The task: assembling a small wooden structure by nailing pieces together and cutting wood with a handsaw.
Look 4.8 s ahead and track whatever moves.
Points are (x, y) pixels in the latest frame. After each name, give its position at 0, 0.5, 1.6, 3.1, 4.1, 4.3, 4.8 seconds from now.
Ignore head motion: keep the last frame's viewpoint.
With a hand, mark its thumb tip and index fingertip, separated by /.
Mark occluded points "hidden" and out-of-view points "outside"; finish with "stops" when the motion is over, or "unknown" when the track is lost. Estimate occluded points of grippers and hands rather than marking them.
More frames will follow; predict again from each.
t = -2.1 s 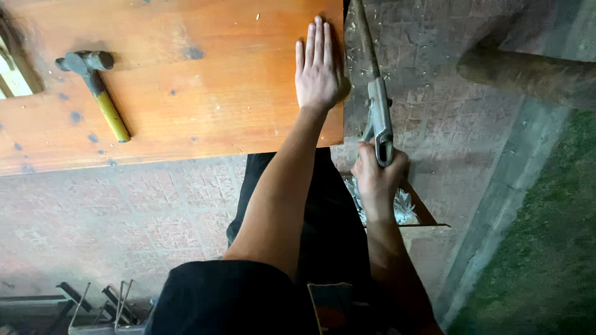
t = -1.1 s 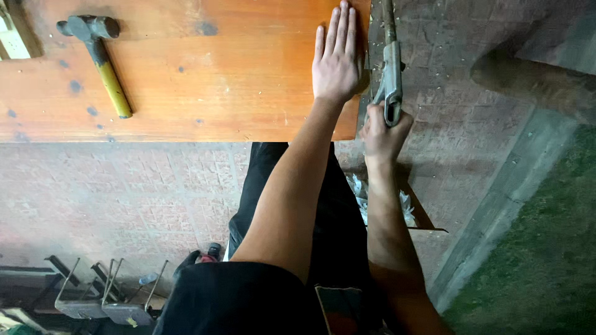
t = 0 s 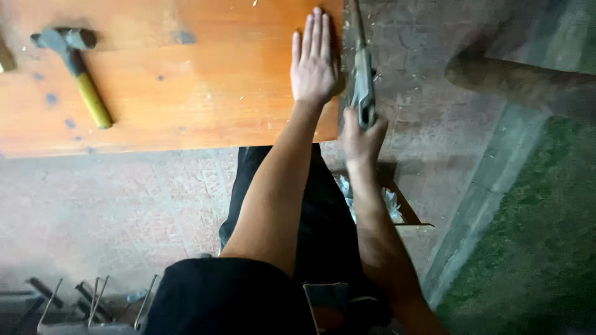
hacksaw with gray handle: (362, 65) (365, 52) (373, 80) (375, 62) (375, 73) (363, 58) (375, 73)
right hand: (349, 110)/(349, 120) (348, 96)/(349, 112) (360, 125)/(359, 151) (358, 109)/(353, 121) (359, 125)/(356, 142) (355, 104)/(356, 118) (358, 121)/(354, 135)

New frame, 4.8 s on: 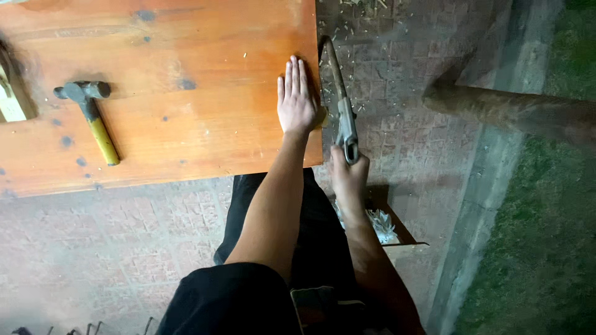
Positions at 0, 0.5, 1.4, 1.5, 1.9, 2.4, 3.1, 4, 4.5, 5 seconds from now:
hacksaw with gray handle: (344, 106) (334, 79) (339, 93) (343, 101) (331, 76) (340, 104) (342, 104) (335, 71) (337, 97) (345, 104)
right hand: (334, 146)/(331, 158) (327, 116)/(330, 129) (330, 131)/(332, 149) (334, 143)/(335, 159) (327, 111)/(331, 124) (334, 144)/(339, 153) (333, 141)/(333, 156) (326, 109)/(328, 122) (332, 133)/(333, 146) (337, 144)/(343, 156)

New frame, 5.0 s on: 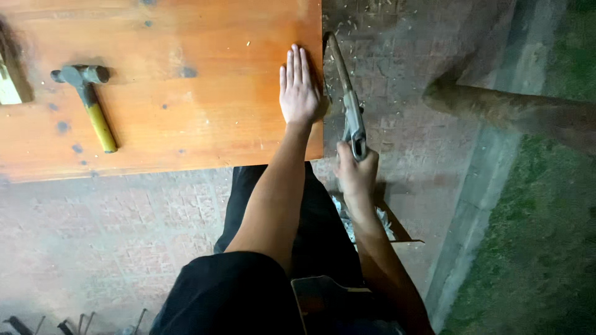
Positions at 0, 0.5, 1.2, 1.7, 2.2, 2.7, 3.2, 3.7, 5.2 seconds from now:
hacksaw with gray handle: (350, 99) (344, 75) (337, 66) (344, 80) (351, 105) (342, 81) (341, 75) (337, 72) (353, 103)
left hand: (317, 83)/(301, 49) (314, 80)/(302, 48) (314, 85)/(301, 48) (316, 87)/(301, 50) (314, 84)/(301, 50) (311, 84)/(301, 50) (315, 82)/(303, 52) (322, 72)/(303, 48) (318, 69)/(302, 45)
right hand: (340, 139)/(346, 152) (335, 111)/(336, 123) (331, 103)/(334, 116) (339, 116)/(339, 127) (341, 145)/(343, 162) (334, 112)/(343, 131) (334, 112)/(341, 125) (330, 107)/(327, 120) (339, 146)/(340, 162)

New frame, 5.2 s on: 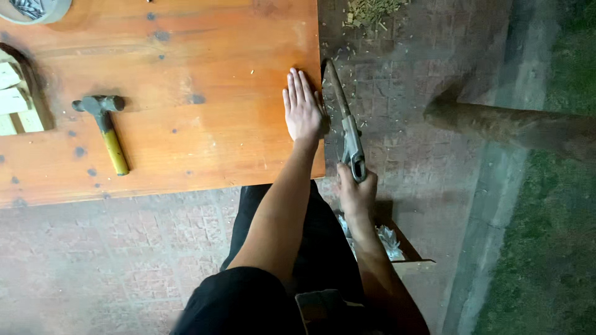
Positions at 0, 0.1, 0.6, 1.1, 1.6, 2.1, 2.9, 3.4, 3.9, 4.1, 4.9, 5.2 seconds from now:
hacksaw with gray handle: (348, 123) (346, 122) (340, 109) (333, 92) (340, 116) (344, 122) (347, 130) (335, 102) (335, 96) (329, 92) (333, 99) (344, 125)
left hand: (316, 93)/(300, 72) (316, 93)/(300, 73) (308, 104)/(300, 75) stops
right hand: (337, 164)/(338, 179) (334, 162)/(336, 176) (333, 149)/(337, 164) (328, 126)/(330, 138) (333, 152)/(340, 161) (334, 162)/(337, 173) (337, 170)/(337, 185) (328, 136)/(332, 149) (329, 128)/(335, 140) (327, 124)/(328, 134) (325, 134)/(330, 147) (335, 167)/(335, 181)

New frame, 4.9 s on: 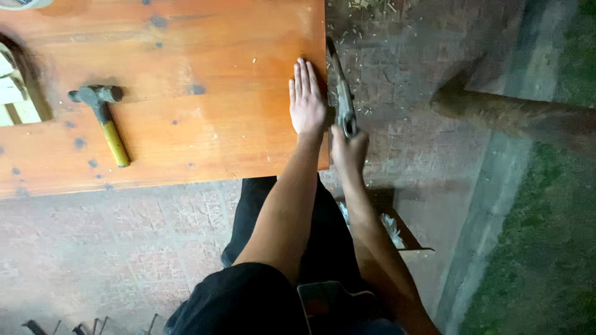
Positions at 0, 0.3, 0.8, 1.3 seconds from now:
hacksaw with gray handle: (343, 91) (354, 120) (347, 98) (339, 85)
right hand: (334, 128)/(338, 142) (344, 164)/(343, 178) (336, 137)/(340, 152) (333, 120)/(337, 132)

